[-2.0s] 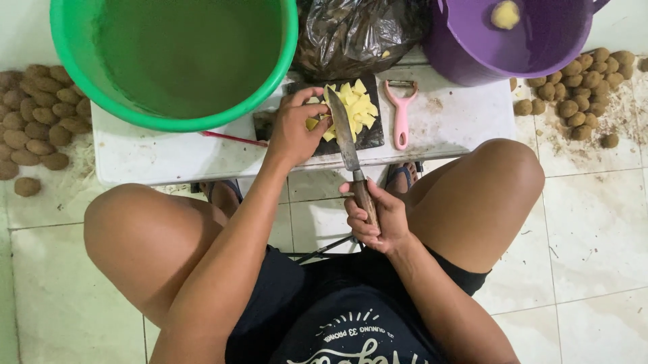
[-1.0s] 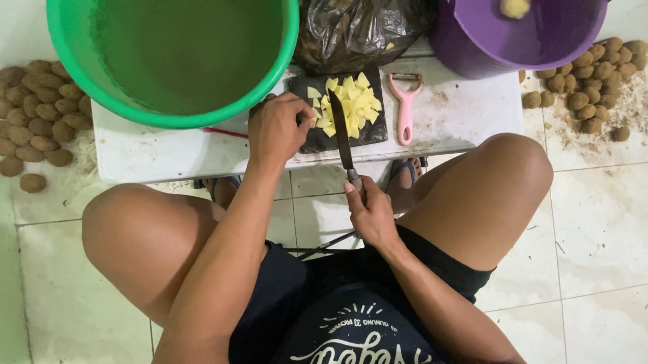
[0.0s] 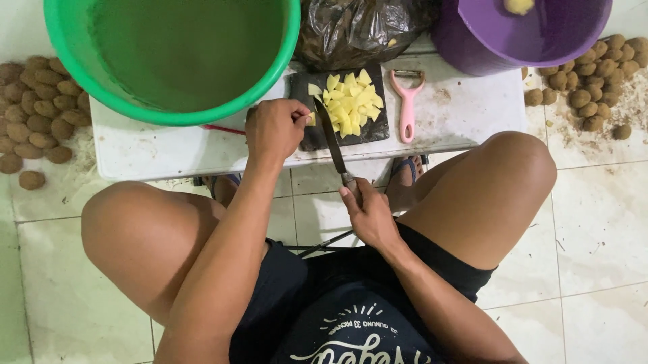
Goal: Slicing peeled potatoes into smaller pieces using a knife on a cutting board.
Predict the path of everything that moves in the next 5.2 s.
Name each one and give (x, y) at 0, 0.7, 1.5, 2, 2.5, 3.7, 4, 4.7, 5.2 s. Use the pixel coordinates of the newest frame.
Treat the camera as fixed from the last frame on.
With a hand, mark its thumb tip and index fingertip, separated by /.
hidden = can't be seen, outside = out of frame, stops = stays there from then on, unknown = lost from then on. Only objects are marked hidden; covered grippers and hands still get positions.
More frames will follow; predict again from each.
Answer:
knife with wooden handle: (339, 164) (331, 163) (326, 154) (343, 183) (353, 183) (335, 165) (332, 163) (345, 179) (351, 193)
right hand: (344, 190)/(349, 188) (329, 188)/(341, 183) (325, 175)/(334, 173) (348, 205)/(354, 218) (367, 194)/(350, 204) (337, 187)/(344, 183) (331, 186)/(340, 182) (350, 202)/(357, 211) (365, 205)/(352, 216)

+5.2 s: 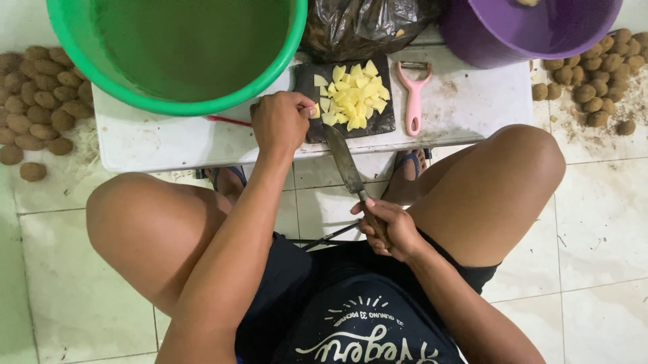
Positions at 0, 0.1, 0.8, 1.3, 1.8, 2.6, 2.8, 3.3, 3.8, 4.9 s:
knife with wooden handle: (356, 186) (359, 191) (340, 159) (333, 152) (346, 173) (345, 161) (341, 162) (338, 159) (340, 170) (346, 163)
right hand: (370, 199)/(357, 210) (373, 204)/(361, 215) (342, 184)/(350, 182) (330, 172)/(339, 177) (352, 194)/(356, 208) (350, 185)/(353, 194) (345, 185)/(347, 190) (339, 182)/(344, 187) (337, 190)/(349, 201) (354, 186)/(354, 199)

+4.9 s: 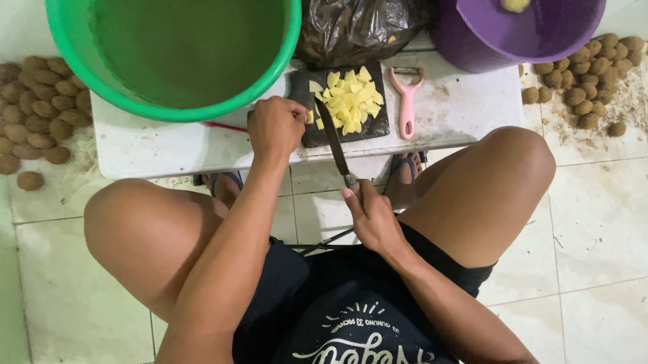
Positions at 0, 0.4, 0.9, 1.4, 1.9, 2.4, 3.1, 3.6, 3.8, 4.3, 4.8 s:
knife with wooden handle: (342, 166) (333, 163) (333, 170) (350, 184) (360, 177) (340, 161) (329, 160) (345, 181) (351, 183) (334, 168) (331, 164)
right hand: (350, 189)/(351, 202) (334, 187)/(342, 195) (336, 190)/(341, 205) (363, 195)/(351, 211) (371, 193)/(366, 209) (346, 185)/(351, 196) (326, 180)/(338, 186) (348, 202)/(357, 218) (356, 203)/(361, 223) (337, 191)/(345, 198) (331, 190)/(346, 194)

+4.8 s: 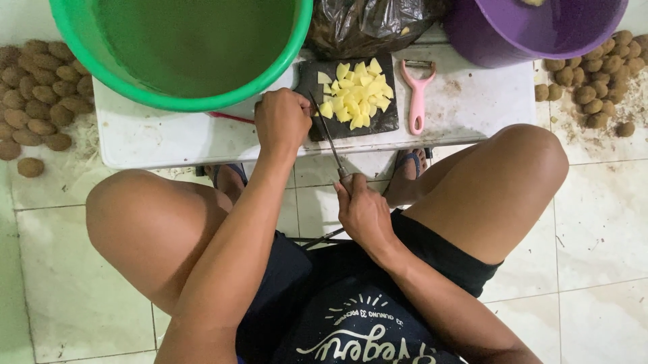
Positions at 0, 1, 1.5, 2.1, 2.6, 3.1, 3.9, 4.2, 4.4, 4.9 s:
knife with wooden handle: (337, 160) (361, 184) (360, 176) (342, 164) stops
right hand: (337, 185)/(351, 190) (377, 196)/(365, 212) (366, 202)/(373, 218) (347, 188)/(355, 187) (345, 186)/(358, 187) (344, 187)/(356, 184) stops

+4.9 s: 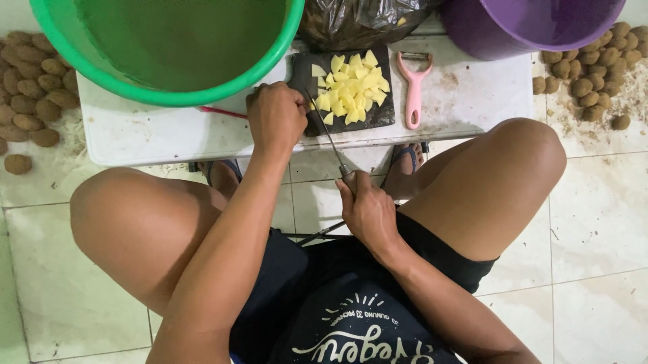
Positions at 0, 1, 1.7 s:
knife with wooden handle: (337, 156) (350, 171) (340, 168)
left hand: (297, 106)/(301, 110) (302, 102)/(308, 110) (291, 99)/(297, 86)
right hand: (338, 182)/(354, 176) (354, 194)/(363, 214) (346, 194)/(356, 202)

